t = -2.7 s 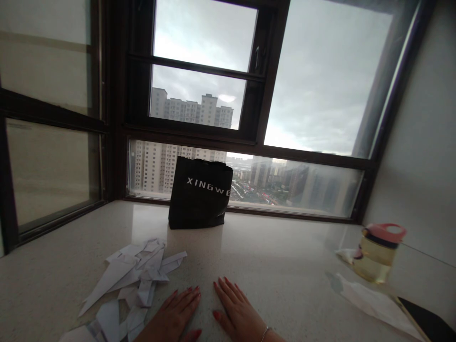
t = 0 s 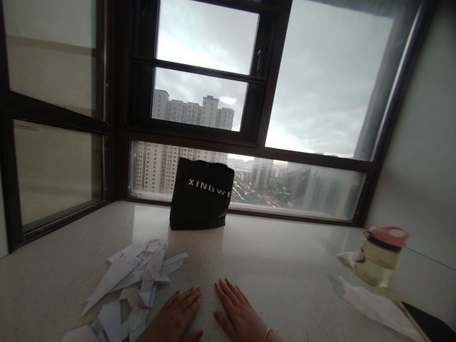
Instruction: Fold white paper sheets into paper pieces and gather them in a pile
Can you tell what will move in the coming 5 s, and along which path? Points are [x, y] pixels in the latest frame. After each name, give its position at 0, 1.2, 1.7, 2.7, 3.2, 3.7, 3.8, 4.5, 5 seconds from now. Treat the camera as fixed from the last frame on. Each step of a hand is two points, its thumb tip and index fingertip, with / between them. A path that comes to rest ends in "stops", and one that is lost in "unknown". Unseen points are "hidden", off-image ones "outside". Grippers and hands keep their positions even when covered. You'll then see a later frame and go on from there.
white folded paper plane: [132, 276] [132, 276] [137, 276] [207, 307] [211, 297] [210, 292] [210, 294] [209, 313] [204, 316]
white pointed paper plane: [110, 279] [110, 279] [110, 279] [110, 279] [129, 273] [151, 238] [161, 246] [198, 299] [201, 301]
left hand: [201, 336]/[204, 303] [203, 335]/[206, 303] [173, 281]/[189, 263] [196, 322]/[213, 299] [125, 284]/[138, 266] [141, 250]/[145, 240] [158, 255]/[164, 236] [197, 313]/[201, 274] [204, 308]/[200, 310]
right hand: [214, 317]/[215, 287] [215, 320]/[214, 287] [216, 317]/[215, 287] [210, 309]/[203, 311] [222, 298]/[221, 303] [225, 301]/[221, 306] [223, 306]/[219, 309] [214, 319]/[210, 322] [210, 320]/[207, 311]

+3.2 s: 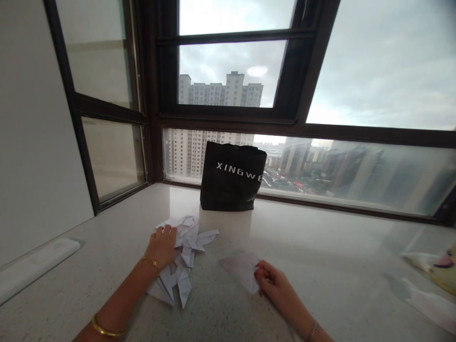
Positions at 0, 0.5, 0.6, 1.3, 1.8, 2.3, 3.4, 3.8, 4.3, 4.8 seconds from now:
white folded paper plane: [242, 270] [242, 265] [242, 267] [242, 282] [238, 283] [240, 276] [245, 291] stops
white pointed paper plane: [173, 239] [189, 213] [198, 220] [234, 269] [238, 271] [239, 271] hidden hidden hidden hidden
left hand: [171, 247]/[178, 235] [181, 223]/[183, 215] [195, 228]/[199, 214] [231, 279]/[234, 249] [238, 277]/[234, 278] [242, 286]/[243, 296] [248, 305]/[242, 324] [246, 300]/[240, 317] [246, 301]/[240, 315] [247, 303]/[239, 321]
right hand: [254, 273]/[253, 276] [256, 275]/[253, 279] [255, 279]/[251, 281] [247, 287]/[243, 290] [244, 288]/[240, 280] [247, 282]/[241, 272] [246, 285]/[249, 292] [247, 283]/[249, 290] [246, 283]/[247, 290] [248, 284]/[244, 272]

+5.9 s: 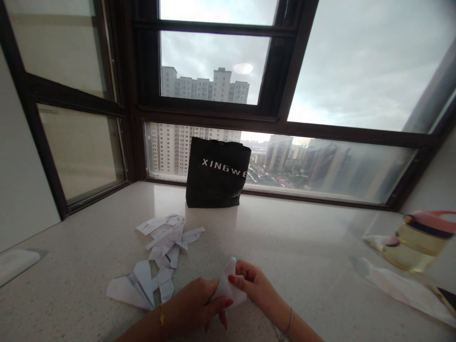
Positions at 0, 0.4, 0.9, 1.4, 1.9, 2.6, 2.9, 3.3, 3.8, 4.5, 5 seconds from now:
white folded paper plane: [229, 284] [230, 271] [239, 258] [229, 266] [229, 268] [220, 281] [221, 279] [223, 280] [227, 277] [247, 251] [261, 227]
white wide-winged paper plane: [133, 287] [133, 287] [133, 287] [133, 287] [165, 254] [211, 264] [217, 264] hidden hidden hidden hidden
left hand: [231, 300]/[226, 316] [223, 276]/[217, 295] [183, 237]/[181, 243] [145, 275]/[145, 260] [160, 247]/[161, 245] [211, 256]/[221, 264] [214, 261]/[226, 284] [220, 272]/[228, 288] [223, 279]/[224, 298] [226, 286]/[226, 299] [226, 292]/[229, 301]
right hand: [230, 280]/[229, 280] [236, 268]/[233, 269] [246, 255]/[245, 260] [237, 266]/[242, 273] [237, 264]/[233, 265] [227, 278]/[224, 278] [231, 273]/[229, 270] [229, 275]/[227, 274] [232, 272]/[240, 281] [254, 246]/[258, 257] [268, 227]/[270, 231]

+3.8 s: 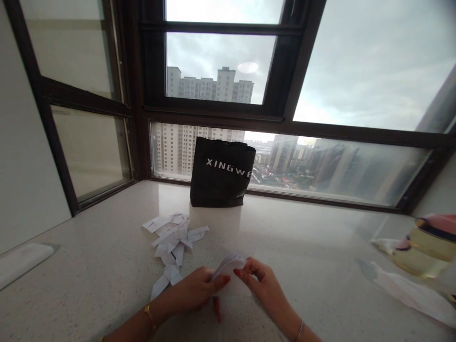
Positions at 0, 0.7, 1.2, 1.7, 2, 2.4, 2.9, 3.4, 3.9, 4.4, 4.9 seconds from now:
white folded paper plane: [232, 276] [251, 251] [265, 228] [263, 227] [268, 228] stops
long white folded paper: hidden hidden hidden hidden [179, 238] [179, 238] [183, 233] [176, 212] [227, 256] [224, 262] [231, 255]
long white folded paper: hidden hidden hidden hidden hidden hidden hidden hidden hidden [172, 230] [162, 210]
white origami butterfly: [179, 248] [179, 248] [179, 248] [182, 248] [184, 248] [218, 264] [195, 250] stops
left hand: [228, 278]/[228, 296] [231, 285]/[231, 297] [231, 290]/[233, 299] [193, 245]/[197, 236] [180, 243]/[182, 227] [211, 259]/[213, 239] [180, 242]/[179, 226] [186, 225]/[182, 223] [188, 239]/[186, 230] [166, 238]/[169, 227] [162, 215]/[163, 203]
right hand: [236, 271]/[244, 281] [259, 246]/[262, 258] [272, 227]/[275, 231] [268, 232]/[269, 227] [238, 271]/[234, 264] [231, 278]/[233, 255] [236, 283]/[229, 263] [232, 280]/[229, 262] [239, 264]/[240, 286] [236, 268]/[239, 291] [237, 268]/[238, 273]

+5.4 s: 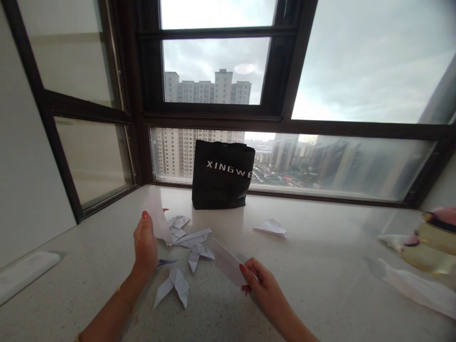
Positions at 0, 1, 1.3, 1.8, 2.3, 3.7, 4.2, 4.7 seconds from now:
long white folded paper: [228, 262] [226, 271] [229, 276] [227, 280] [228, 280] [238, 251] [231, 262] [227, 267]
long white folded paper: [157, 217] [221, 259] [217, 273] hidden hidden hidden hidden hidden
long white folded paper: [195, 237] [195, 237] [195, 237] [195, 237] [195, 237] [191, 219] [219, 251] [221, 253]
left hand: [153, 213]/[164, 210] [218, 273]/[221, 261] [219, 269]/[223, 250] [224, 289]/[218, 283] [224, 284]/[214, 282] [192, 229]/[191, 232] [237, 286]/[234, 266] [238, 297]/[241, 278]
right hand: [243, 267]/[243, 279] [239, 275]/[241, 280] [238, 280]/[241, 283] [239, 279]/[232, 274] [236, 282]/[232, 278] [248, 261]/[242, 266] [242, 274]/[238, 254] [239, 276]/[236, 258]

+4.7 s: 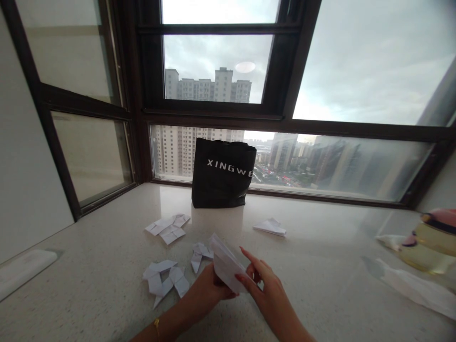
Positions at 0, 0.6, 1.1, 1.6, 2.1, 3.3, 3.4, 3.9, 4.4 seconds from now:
long white folded paper: [228, 266] [237, 277] [234, 281] [255, 255] [270, 238] [274, 239] stops
white origami butterfly: [200, 254] [200, 254] [200, 254] [200, 254] [200, 254] [233, 280] [230, 288] [225, 301] [225, 301]
square white folded paper: [172, 234] [172, 234] [172, 234] [172, 234] [172, 234] [172, 234] [170, 232] [219, 243] [243, 279]
left hand: [239, 296]/[241, 277] [227, 278]/[232, 266] [223, 279]/[217, 282] [225, 275]/[223, 263] [226, 280]/[225, 270] [210, 258]/[215, 245] [188, 247]/[190, 234] [204, 255]/[215, 248] [170, 237]/[169, 228]
right hand: [239, 275]/[236, 257] [244, 278]/[240, 280] [241, 280]/[241, 283] [266, 255]/[272, 259] [279, 240]/[288, 234] [238, 278]/[237, 293] [237, 281]/[238, 300] [246, 266]/[234, 265] [245, 275]/[239, 271]

